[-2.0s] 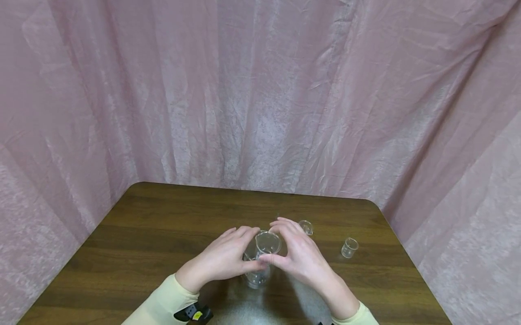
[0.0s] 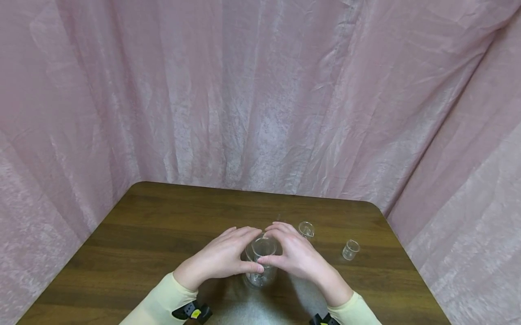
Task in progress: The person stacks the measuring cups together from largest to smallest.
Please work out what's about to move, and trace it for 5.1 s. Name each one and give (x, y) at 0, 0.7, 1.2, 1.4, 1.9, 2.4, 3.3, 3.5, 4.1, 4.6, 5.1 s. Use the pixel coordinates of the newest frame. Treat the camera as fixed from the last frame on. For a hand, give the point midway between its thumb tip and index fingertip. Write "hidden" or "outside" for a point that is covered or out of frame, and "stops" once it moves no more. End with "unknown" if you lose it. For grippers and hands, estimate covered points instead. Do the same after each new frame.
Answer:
medium clear measuring cup: (263, 254) (262, 256) (261, 258) (261, 259) (261, 261) (261, 263) stops
right hand: (259, 247) (259, 251) (259, 253) stops

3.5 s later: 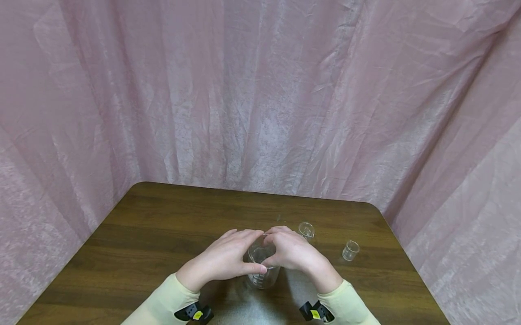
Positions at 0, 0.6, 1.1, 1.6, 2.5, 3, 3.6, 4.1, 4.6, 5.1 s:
right hand: (262, 258) (262, 258) (262, 257) (262, 256) (262, 250) (265, 247) (269, 243) (273, 238) (279, 235) (285, 231)

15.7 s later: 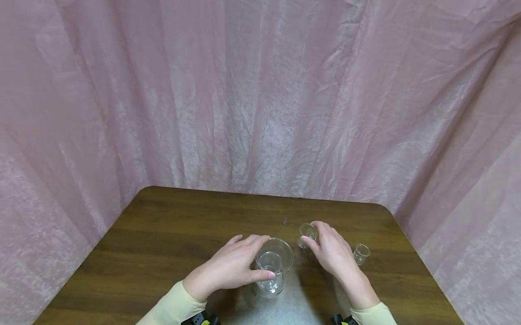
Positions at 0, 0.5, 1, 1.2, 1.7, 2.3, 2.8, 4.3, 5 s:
small clear measuring cup: (307, 236) (307, 235) (306, 234) (305, 234) (304, 233) (301, 235) (300, 235) (287, 243) (283, 246)
right hand: (305, 231) (305, 230) (303, 230) (303, 229) (301, 229) (298, 230) (297, 230) (284, 239) (279, 245)

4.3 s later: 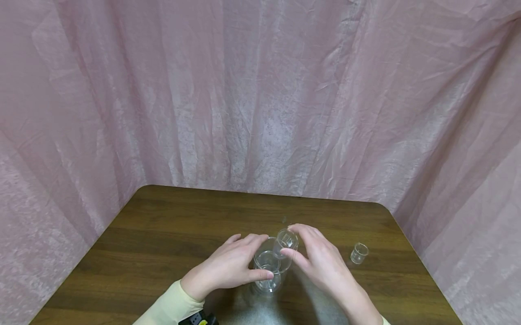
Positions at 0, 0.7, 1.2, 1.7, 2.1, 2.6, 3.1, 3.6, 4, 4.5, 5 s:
small clear measuring cup: (286, 243) (282, 246) (278, 250) (276, 252) (275, 253) (274, 253) (273, 256) (272, 256) (271, 257) (271, 260) (270, 262)
right hand: (282, 239) (278, 245) (274, 247) (272, 250) (272, 251) (271, 253) (270, 253) (268, 253) (268, 255) (267, 257) (267, 260)

